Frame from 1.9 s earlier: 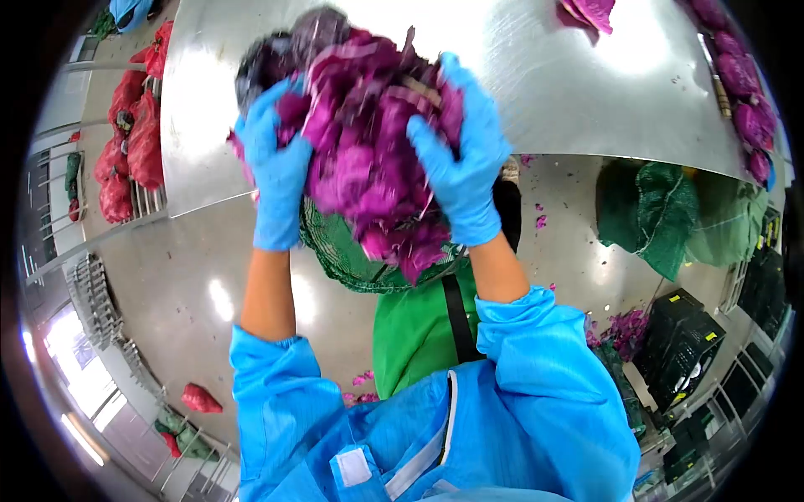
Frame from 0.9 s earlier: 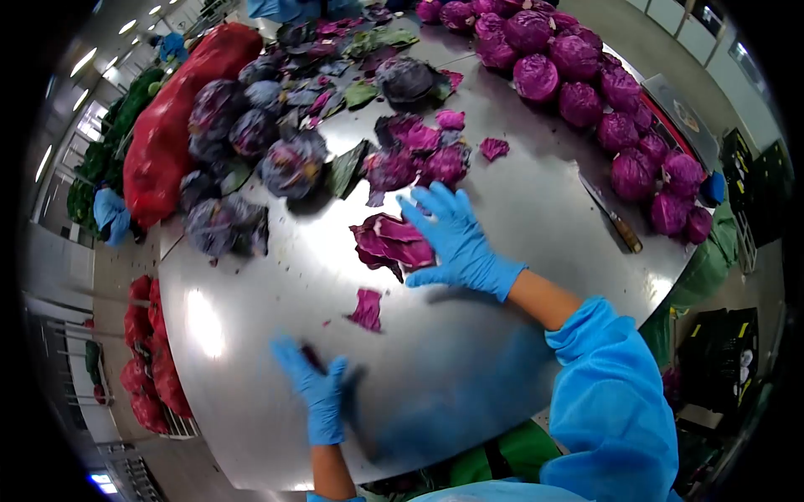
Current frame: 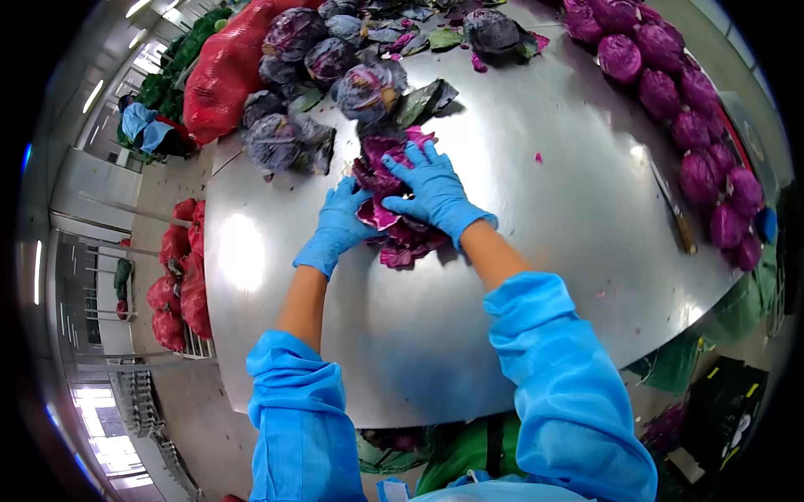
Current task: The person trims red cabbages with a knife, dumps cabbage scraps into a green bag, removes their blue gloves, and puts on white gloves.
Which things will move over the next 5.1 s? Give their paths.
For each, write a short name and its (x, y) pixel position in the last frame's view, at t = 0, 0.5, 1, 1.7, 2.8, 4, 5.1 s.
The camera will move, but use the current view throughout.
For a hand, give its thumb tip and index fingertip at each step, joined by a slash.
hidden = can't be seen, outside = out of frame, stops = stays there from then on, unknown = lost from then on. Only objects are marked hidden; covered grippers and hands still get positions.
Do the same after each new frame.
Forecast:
pile of purple cabbage leaves: (396, 207) (338, 410) (386, 429) stops
left hand: (386, 230)/(379, 186) (341, 424)/(319, 402) (360, 466)/(352, 445) (372, 460)/(380, 431) outside (698, 319)/(697, 286) outside
right hand: (386, 206)/(387, 155) (332, 423)/(314, 399) (369, 471)/(367, 454) (395, 468)/(374, 458) outside (698, 439)/(687, 429) (684, 202)/(679, 198)

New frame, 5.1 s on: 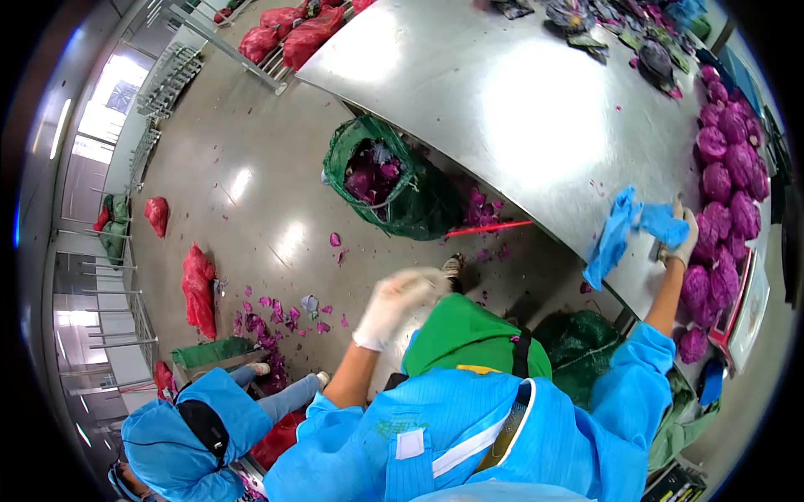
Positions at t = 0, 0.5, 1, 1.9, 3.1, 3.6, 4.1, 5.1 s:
blue rubber glove: (662, 225) (644, 234) stops
left hand: (428, 283)/(438, 272) (370, 180)/(366, 172) (338, 122)/(341, 124) (476, 175)/(477, 178) (461, 223)/(474, 216) (510, 276)/(511, 282) (417, 209)/(428, 199) (427, 248)/(421, 244)
right hand: (679, 205)/(678, 208) (629, 257)/(640, 251) (597, 247)/(600, 246) (600, 264)/(600, 264) (558, 244)/(520, 234) (542, 289)/(519, 264) (438, 239)/(452, 219) (422, 245)/(414, 224)

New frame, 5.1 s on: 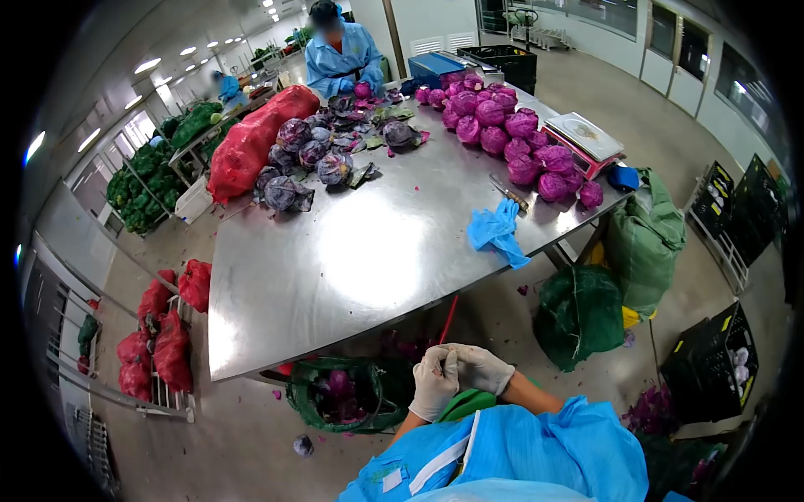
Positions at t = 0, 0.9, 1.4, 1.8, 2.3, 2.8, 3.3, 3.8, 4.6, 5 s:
left hand: (453, 354)/(448, 356) (432, 339)/(430, 339) (469, 360)/(473, 359) (449, 360)/(450, 360) (470, 379)/(473, 371) (481, 379)/(476, 378) (518, 383)/(521, 374) (580, 366)/(579, 367) (666, 383)/(667, 383) (676, 390)/(678, 392)
right hand: (452, 350)/(431, 354) (450, 347)/(448, 363) (474, 337)/(462, 342) (476, 374)/(459, 370) (479, 374)/(473, 381) (496, 378)/(491, 387) (524, 389)/(517, 384) (590, 394)/(581, 377) (686, 387)/(679, 374) (691, 393)/(681, 387)

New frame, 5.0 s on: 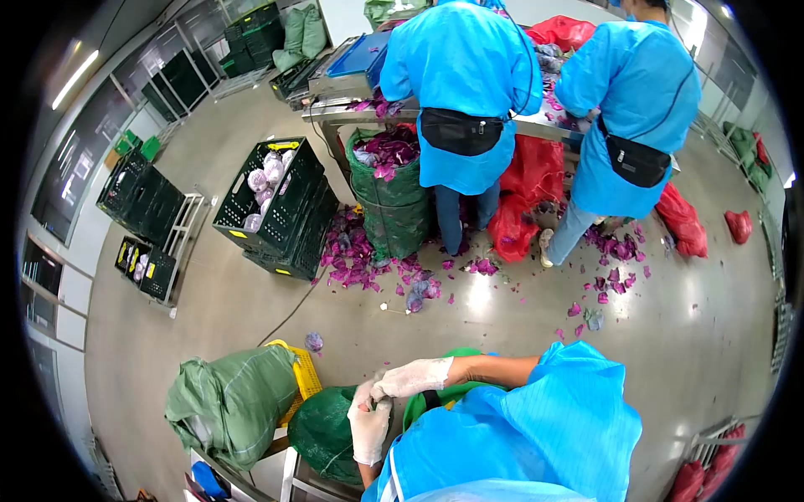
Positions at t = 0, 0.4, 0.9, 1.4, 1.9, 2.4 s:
left hand: (385, 394)/(383, 387) (385, 412)/(379, 415) (376, 416)/(374, 416) (332, 420)/(318, 408) (350, 411)/(348, 412) (367, 422)/(365, 419)
right hand: (384, 391)/(381, 399) (385, 407)/(379, 419) (380, 420)/(370, 425) (387, 404)/(379, 404) (379, 420)/(356, 409) (384, 421)/(362, 414)

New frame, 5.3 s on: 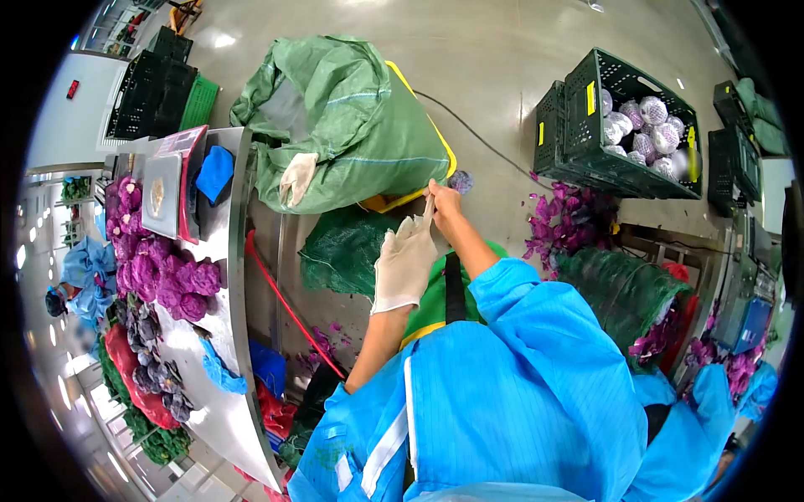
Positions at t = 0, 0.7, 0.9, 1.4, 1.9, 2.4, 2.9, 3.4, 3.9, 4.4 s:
white glove: (298, 178) (298, 178) (298, 178) (298, 178) (295, 181) (342, 106) stops
white glove: (406, 261) (417, 265) (404, 262) (369, 77) (358, 117) stops
left hand: (389, 239)/(399, 215) (416, 254)/(420, 239) (372, 284)/(393, 266) (291, 203)/(288, 198) (296, 170)/(294, 169) (326, 279)/(319, 273) (380, 393)/(370, 378) (397, 414)/(387, 397) (386, 417)/(387, 407) (395, 400)/(395, 386)
right hand: (428, 175)/(420, 190) (411, 178)/(423, 191) (430, 154)/(438, 166) (387, 29)/(388, 51) (423, 111)/(437, 110) (521, 214)/(533, 212) (486, 235)/(491, 231) (424, 342)/(415, 326) (412, 392)/(389, 389) (401, 382)/(400, 375)

